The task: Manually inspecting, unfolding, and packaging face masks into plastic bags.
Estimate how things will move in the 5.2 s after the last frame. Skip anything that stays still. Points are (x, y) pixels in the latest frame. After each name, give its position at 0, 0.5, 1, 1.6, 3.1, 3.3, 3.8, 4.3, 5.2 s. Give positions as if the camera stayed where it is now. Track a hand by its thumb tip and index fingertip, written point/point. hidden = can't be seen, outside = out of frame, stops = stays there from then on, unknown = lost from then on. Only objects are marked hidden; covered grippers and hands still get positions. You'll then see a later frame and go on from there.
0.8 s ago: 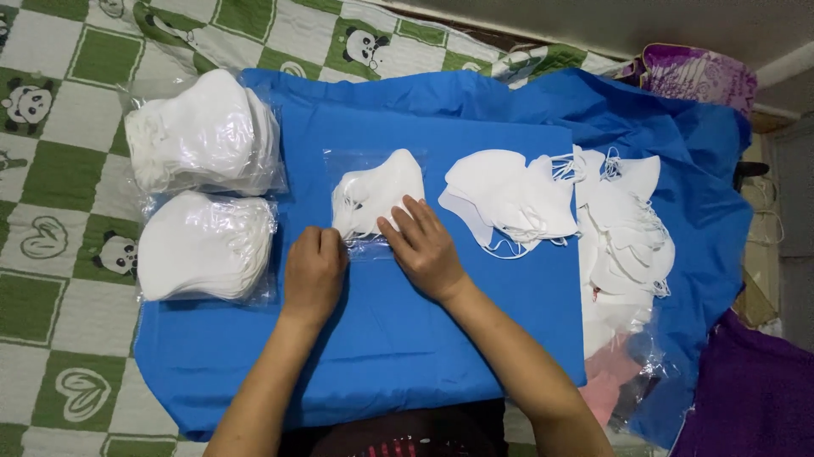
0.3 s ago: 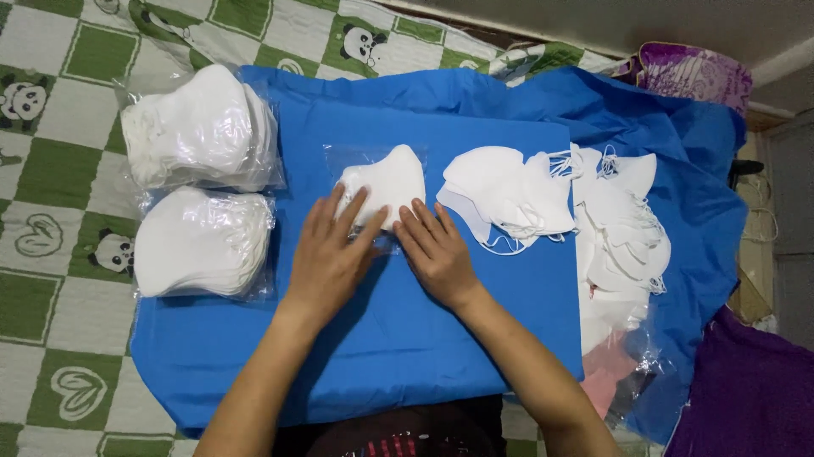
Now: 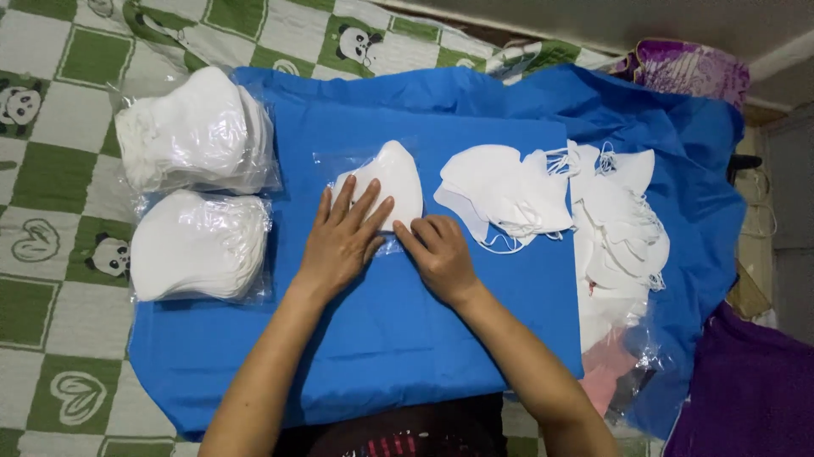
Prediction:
left hand: (384, 237)/(393, 200) (406, 228)/(418, 197) (404, 222)/(418, 190) (413, 231)/(417, 189) (400, 237)/(407, 210) (382, 257)/(388, 251) (376, 255)/(370, 262) (354, 274)/(360, 265) (344, 253)/(343, 252)
right hand: (404, 236)/(393, 224) (390, 287)/(393, 258) (446, 248)/(446, 235) (439, 236)/(441, 242) (415, 263)/(416, 261) (415, 263)/(416, 262) (413, 266)/(414, 266) (412, 265)/(415, 265) (422, 249)/(415, 247)

